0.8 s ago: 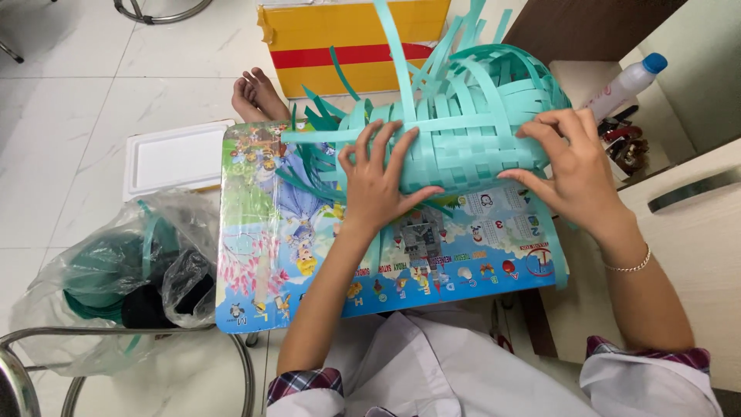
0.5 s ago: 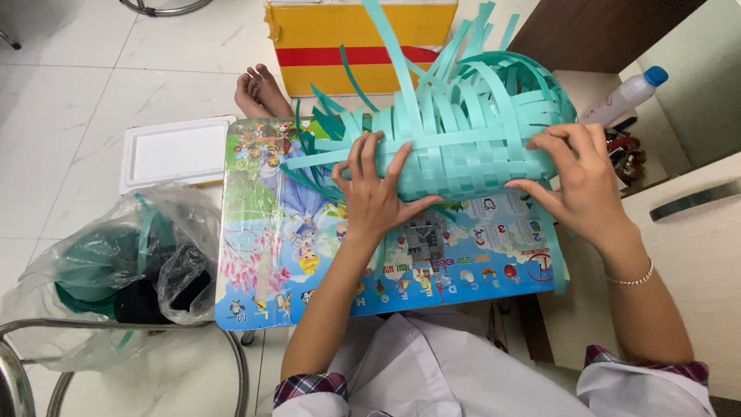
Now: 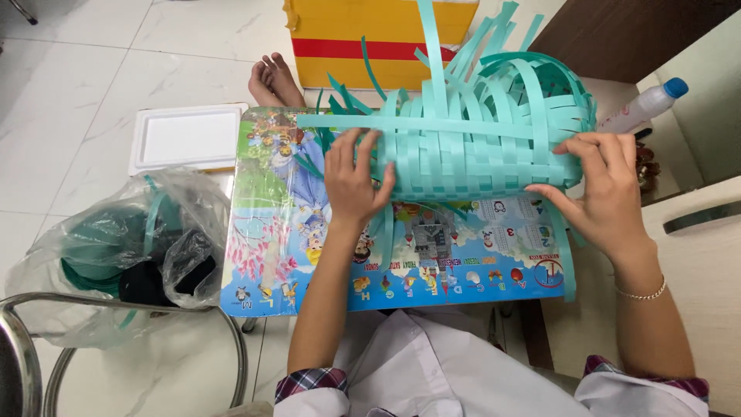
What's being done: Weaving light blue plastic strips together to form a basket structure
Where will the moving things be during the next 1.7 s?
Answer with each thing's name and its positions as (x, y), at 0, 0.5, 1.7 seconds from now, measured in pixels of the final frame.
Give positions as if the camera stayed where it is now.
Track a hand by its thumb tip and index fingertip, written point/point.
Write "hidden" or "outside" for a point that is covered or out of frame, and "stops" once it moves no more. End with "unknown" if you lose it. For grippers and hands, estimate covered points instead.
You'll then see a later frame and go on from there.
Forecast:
left hand: (390, 160)/(379, 134) (413, 175)/(382, 145) (450, 195)/(433, 159)

